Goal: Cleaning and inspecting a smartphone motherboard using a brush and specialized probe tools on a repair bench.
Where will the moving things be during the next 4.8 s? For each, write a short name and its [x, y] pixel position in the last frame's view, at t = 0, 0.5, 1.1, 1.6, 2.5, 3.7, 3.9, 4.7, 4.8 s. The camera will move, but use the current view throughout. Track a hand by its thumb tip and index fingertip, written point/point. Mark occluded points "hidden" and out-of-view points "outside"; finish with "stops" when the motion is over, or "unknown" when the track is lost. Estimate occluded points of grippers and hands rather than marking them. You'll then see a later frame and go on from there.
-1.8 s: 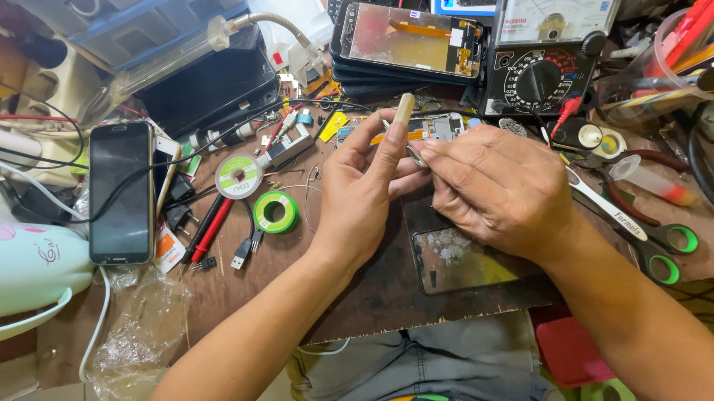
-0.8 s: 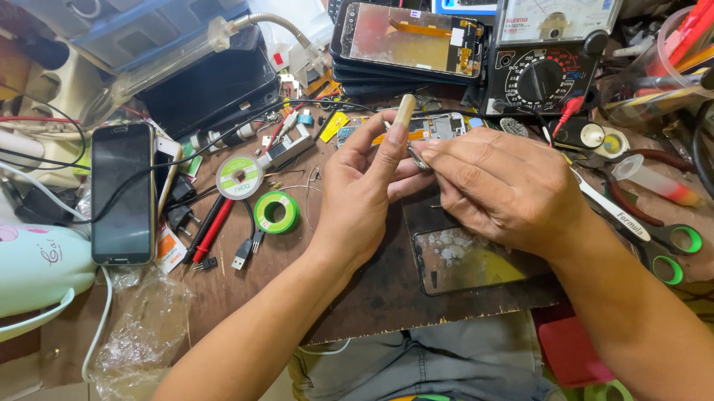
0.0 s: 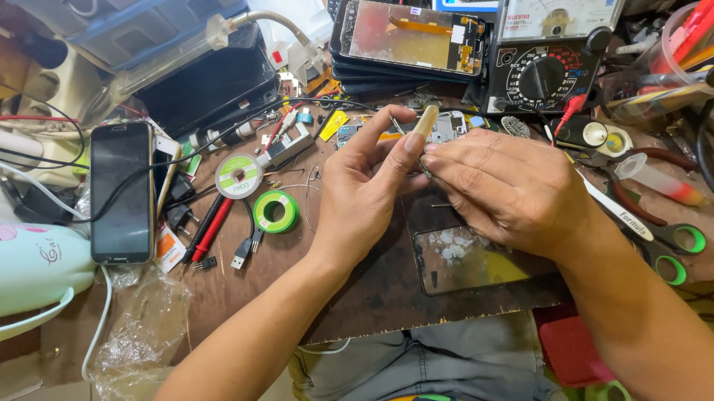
smartphone motherboard: [414, 149] [411, 147] [414, 149] [407, 139] [377, 132] [381, 136] [393, 140] [429, 156] [428, 157]
white and black toothbrush: [590, 189] [590, 189] [590, 189] [590, 189] [590, 189] [590, 189] [590, 189] [584, 175] [582, 176]
green-handled pry tool: hidden hidden [433, 146] [459, 145] [499, 143] [505, 153] stops
small metal shield cover with blue pad: hidden hidden hidden [469, 119] [448, 129] [444, 138] stops
left hand: [418, 140]/[418, 125] [410, 135]/[411, 122] [404, 131]/[410, 115] [379, 126]/[400, 99] [342, 111]/[372, 102] [346, 109]/[380, 115] [358, 112]/[394, 117] [361, 116]/[417, 127] [358, 115]/[418, 126]
right hand: [442, 183]/[430, 165] [435, 180]/[428, 161] [464, 154]/[449, 148] [499, 117]/[490, 117] [473, 122]/[471, 129] [482, 105]/[476, 98] [564, 56]/[552, 53] [581, 174]/[597, 173] [583, 172]/[598, 175]

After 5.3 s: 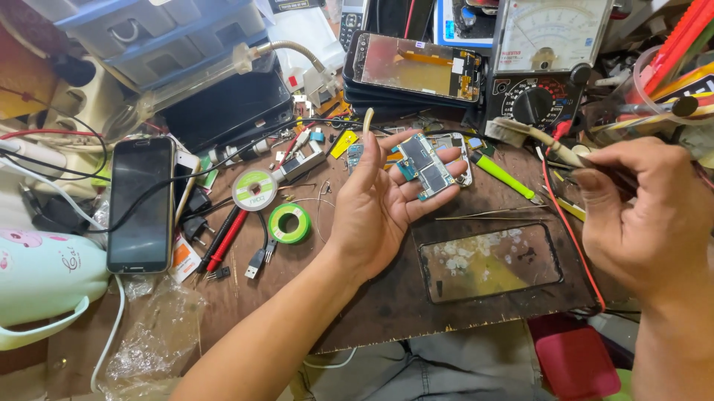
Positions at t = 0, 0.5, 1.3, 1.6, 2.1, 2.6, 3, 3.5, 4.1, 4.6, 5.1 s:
smartphone motherboard: [423, 166] [429, 175] [426, 176] [425, 177] [422, 177] [422, 176] [421, 175] [422, 177] [409, 161] stops
white and black toothbrush: [569, 155] [496, 189] [489, 173] [487, 185] [494, 183] [497, 182] [499, 177] [489, 175] [540, 147] [485, 177] [479, 187]
left hand: [369, 134]/[412, 139] [408, 146]/[436, 148] [406, 144]/[436, 147] [409, 149]/[434, 149] [408, 149]/[432, 146] [405, 148]/[429, 145] [405, 148]/[432, 142] [406, 149]/[431, 149] [379, 140]/[402, 137] [377, 145]/[399, 141] [381, 147]/[401, 146]
right hand: [583, 171]/[605, 153] [498, 199]/[503, 182] [491, 177]/[511, 169] [489, 186]/[503, 181] [497, 184]/[512, 174] [500, 182]/[516, 173] [508, 177]/[522, 165] [494, 174]/[507, 165] [553, 152]/[578, 137] [480, 176]/[498, 170] [481, 185]/[491, 176]

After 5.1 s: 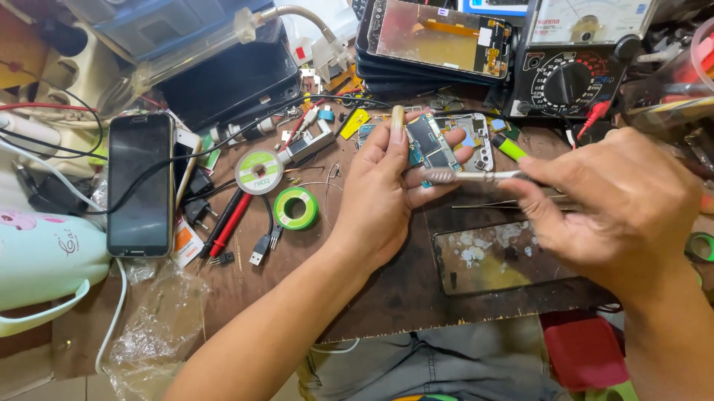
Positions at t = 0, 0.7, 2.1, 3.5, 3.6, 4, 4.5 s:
smartphone motherboard: [430, 148] [437, 154] [445, 149] [472, 155] stops
white and black toothbrush: [511, 176] [632, 192] [616, 183] [665, 216] stops
left hand: [400, 128]/[422, 127] [396, 118]/[436, 123] [413, 126]/[438, 114] [444, 158]/[439, 147] [443, 158]/[441, 147] [445, 158]/[447, 141] [438, 152]/[451, 132]
right hand: [508, 172]/[521, 163] [645, 197]/[652, 188] [626, 187]/[640, 170] [507, 177]/[539, 153] [505, 177]/[540, 153] [510, 177]/[547, 154] [495, 193]/[546, 170]

